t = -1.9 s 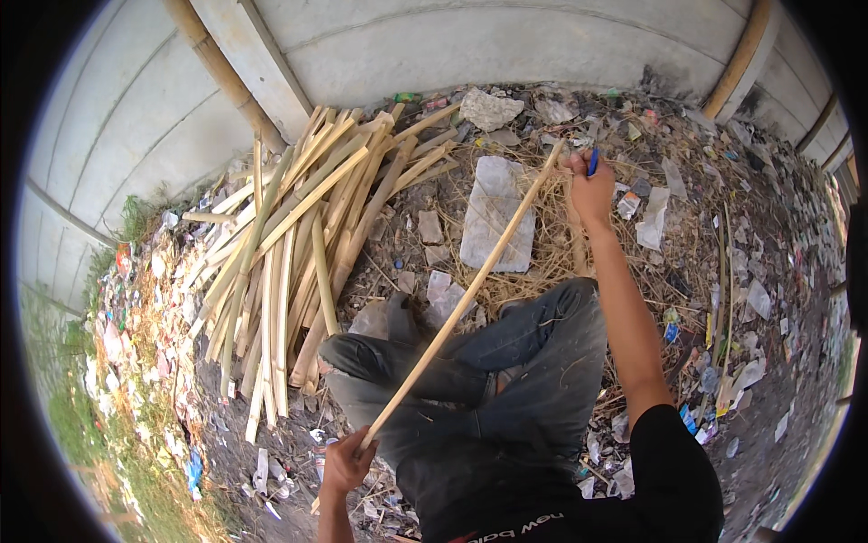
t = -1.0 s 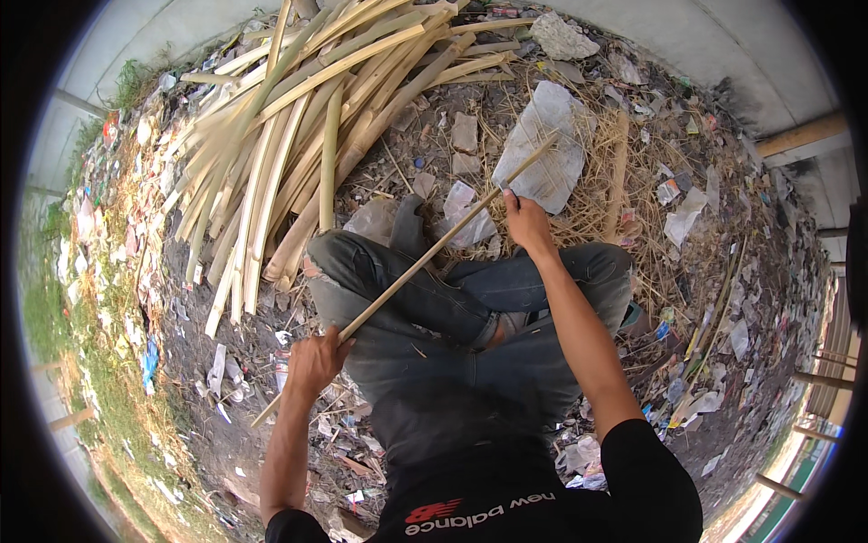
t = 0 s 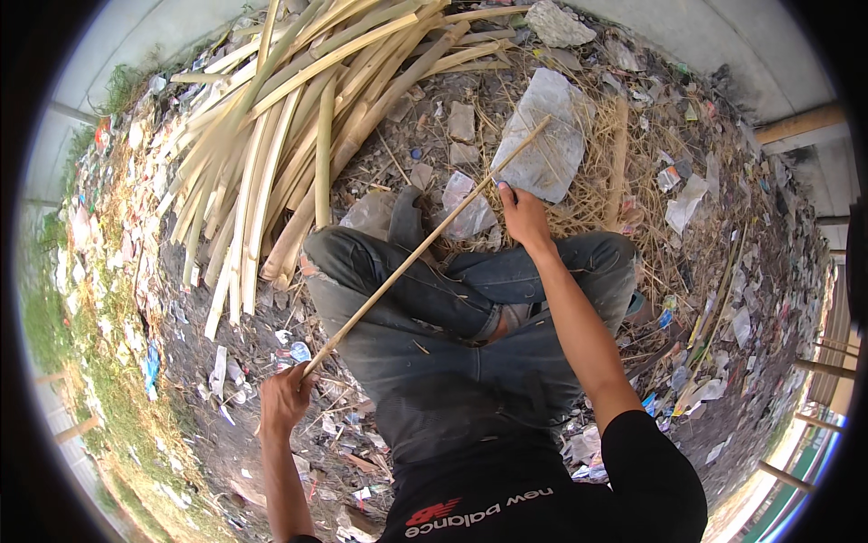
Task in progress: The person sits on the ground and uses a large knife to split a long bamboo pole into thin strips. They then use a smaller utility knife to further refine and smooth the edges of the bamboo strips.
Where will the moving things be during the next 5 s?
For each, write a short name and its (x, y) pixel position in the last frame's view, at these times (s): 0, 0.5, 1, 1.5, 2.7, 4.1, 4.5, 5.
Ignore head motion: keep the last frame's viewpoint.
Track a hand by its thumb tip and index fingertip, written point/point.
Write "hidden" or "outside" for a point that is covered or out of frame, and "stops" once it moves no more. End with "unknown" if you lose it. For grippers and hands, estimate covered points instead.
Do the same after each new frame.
long bamboo strip: (422, 248) (430, 241) (427, 243) (433, 244) (438, 227) (439, 233) stops
blue utility knife: (510, 194) (492, 203) (444, 239) (449, 247) (456, 229) (416, 287) (442, 254) (466, 248)
left hand: (316, 374)/(306, 371) (321, 359)/(307, 366) (325, 356)/(311, 363) (338, 351)/(321, 362) (350, 343)/(332, 354) (371, 334)/(354, 344) (394, 310)/(374, 321) (395, 313)/(375, 325)
right hand: (502, 185)/(507, 202) (486, 194)/(493, 218) (437, 233)/(450, 250) (443, 237)/(457, 255) (453, 217)/(463, 238) (401, 282)/(421, 301) (430, 255)/(440, 273) (446, 252)/(459, 257)

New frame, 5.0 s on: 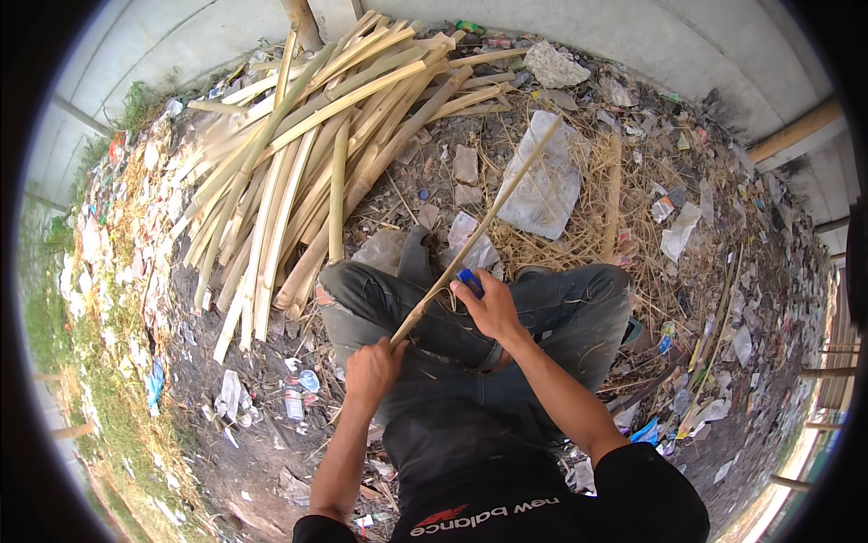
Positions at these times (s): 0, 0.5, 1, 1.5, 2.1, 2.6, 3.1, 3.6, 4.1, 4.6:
blue utility knife: (471, 282) (435, 296) (443, 301) (469, 278) (456, 292) (457, 295) stops
right hand: (453, 287)/(464, 291) (421, 306)/(434, 310) (416, 312)/(427, 310) (461, 273)/(470, 285) (448, 290)/(459, 311) (447, 293)/(463, 315) stops

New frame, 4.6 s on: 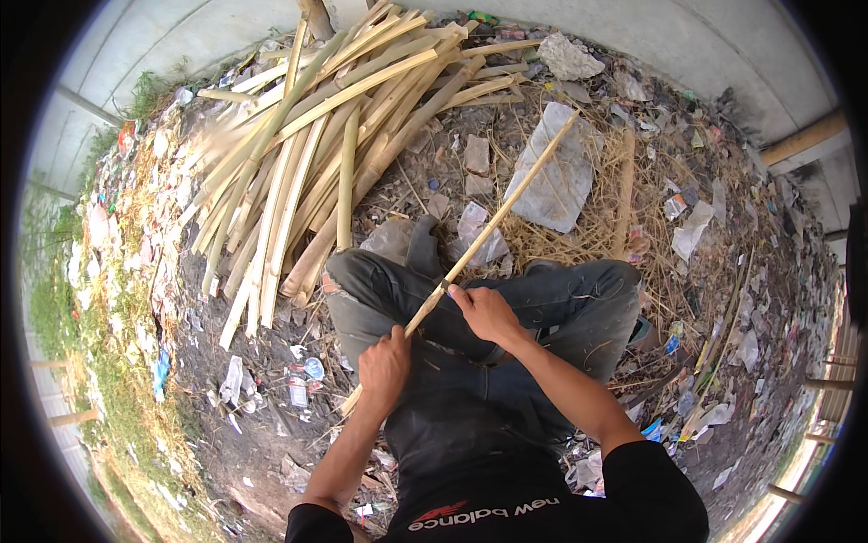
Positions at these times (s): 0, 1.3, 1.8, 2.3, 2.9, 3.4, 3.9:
long bamboo strip: (460, 265) (463, 278) (471, 271) (470, 272) (472, 268) (485, 259) (486, 242)
blue utility knife: (461, 292) (491, 282) (483, 289) (475, 312) (468, 286) (510, 259) (502, 268)
left hand: (407, 338)/(395, 344) (421, 336)/(405, 335) (429, 329)/(426, 301) (429, 327)/(425, 302) (424, 329)/(425, 302) (429, 326)/(412, 322) (444, 319)/(429, 311)
right hand: (451, 288)/(465, 310) (474, 287)/(480, 300) (477, 281)/(485, 301) (470, 286)/(479, 319) (454, 298)/(464, 305) (483, 261)/(485, 268) (494, 275)/(494, 277)

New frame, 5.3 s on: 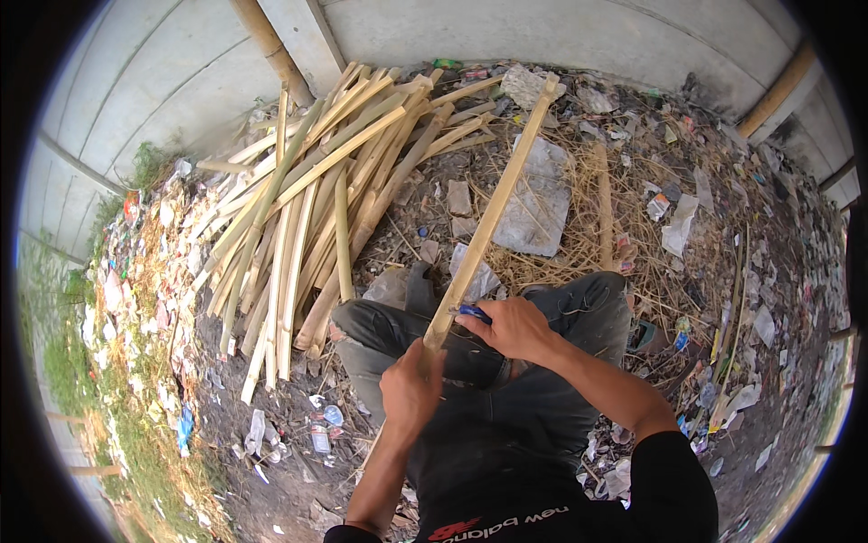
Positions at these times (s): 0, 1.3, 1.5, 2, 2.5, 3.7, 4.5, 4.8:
long bamboo strip: (465, 273) (485, 296) (488, 305) (480, 300) (481, 285) (475, 261) (472, 272) (468, 270)
blue utility knife: (475, 314) (587, 188) (609, 178) (594, 172) (615, 182) (523, 230) (487, 275) (448, 358)
left hand: (442, 354)/(424, 341) (388, 434)/(381, 430) (381, 444)/(375, 447) (379, 430)/(372, 420) (383, 425)/(376, 420) (401, 411)/(407, 408) (415, 400)/(418, 394) (434, 373)/(436, 371)
right hand: (463, 319)/(486, 317) (575, 182)/(587, 197) (597, 175)/(607, 187) (571, 173)/(585, 171) (608, 155)/(598, 162) (488, 233)/(489, 239) (466, 284)/(482, 276) (443, 360)/(462, 352)

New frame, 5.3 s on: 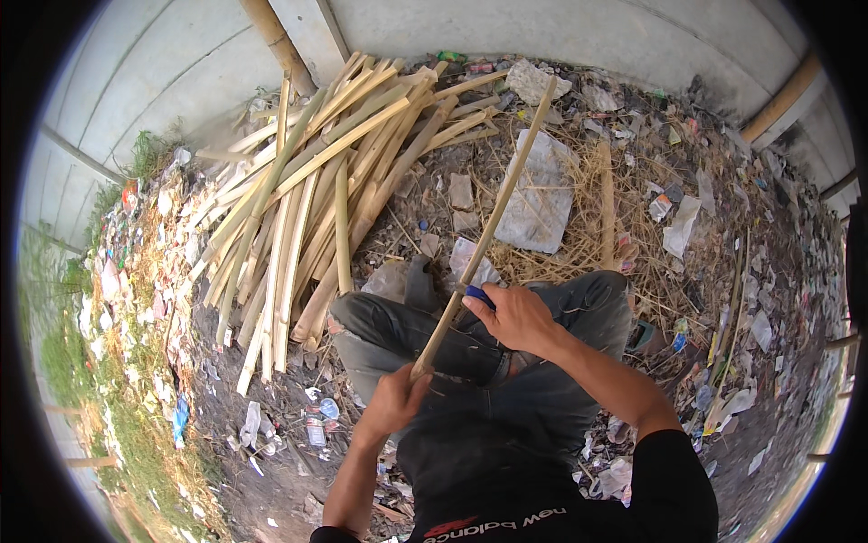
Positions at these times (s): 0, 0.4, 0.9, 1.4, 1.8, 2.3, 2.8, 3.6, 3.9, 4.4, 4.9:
long bamboo strip: (473, 265) (480, 260) (482, 264) (492, 260) (490, 248) (481, 261) (482, 294) (477, 295) (473, 297) (477, 322) (477, 332)
blue utility knife: (479, 296) (461, 324) (492, 286) (519, 248) (485, 296) (507, 254) (589, 183) (589, 209) (592, 193) (659, 175) (609, 225)
left hand: (428, 376)/(429, 370) (422, 372)/(421, 366) (411, 395)/(409, 386) (418, 392)/(415, 386) (412, 389)/(409, 381) (396, 409)/(393, 401) (377, 428)/(374, 421) (363, 426)/(365, 419) (357, 430)/(358, 423) (350, 434)/(351, 421) (345, 421)/(346, 401)
right hand: (462, 313)/(482, 314) (461, 314)/(481, 313) (474, 307)/(491, 305) (496, 267)/(514, 277) (480, 299)/(500, 295) (498, 265)/(516, 270) (576, 178)/(582, 192) (567, 205)/(577, 189) (580, 187)/(581, 177) (638, 155)/(638, 161) (603, 192)/(598, 200)

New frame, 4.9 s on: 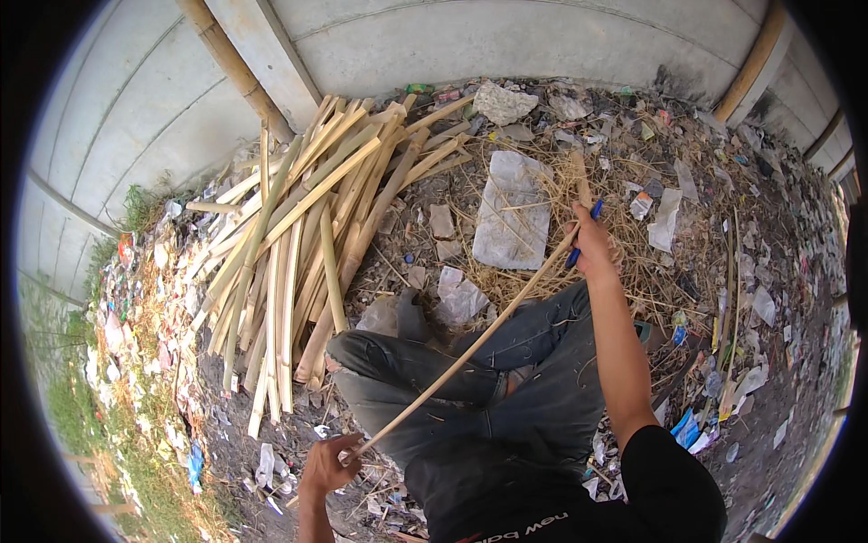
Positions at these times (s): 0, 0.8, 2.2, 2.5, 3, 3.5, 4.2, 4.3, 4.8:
long bamboo strip: (467, 356) (453, 369) (388, 396) (399, 390) (387, 413) (388, 409) (383, 431) (388, 417) (400, 402)
blue utility knife: (586, 233) (496, 269) (462, 298) (444, 327) (531, 192) (446, 317) (499, 241) (478, 275) (458, 291)
left hand: (352, 453)/(351, 434) (460, 374)/(440, 338) (404, 375)/(395, 352) (416, 366)/(404, 339) (406, 392)/(394, 364) (404, 385)/(402, 365) (397, 408)/(393, 390) (401, 394)/(395, 373) (417, 378)/(404, 350)
right hand: (575, 202)/(572, 211) (469, 261)/(473, 266) (450, 305)/(473, 304) (432, 340)/(460, 332) (502, 212)/(516, 230) (433, 326)/(459, 322) (490, 241)/(506, 259) (460, 280)/(480, 288) (437, 298)/(449, 308)

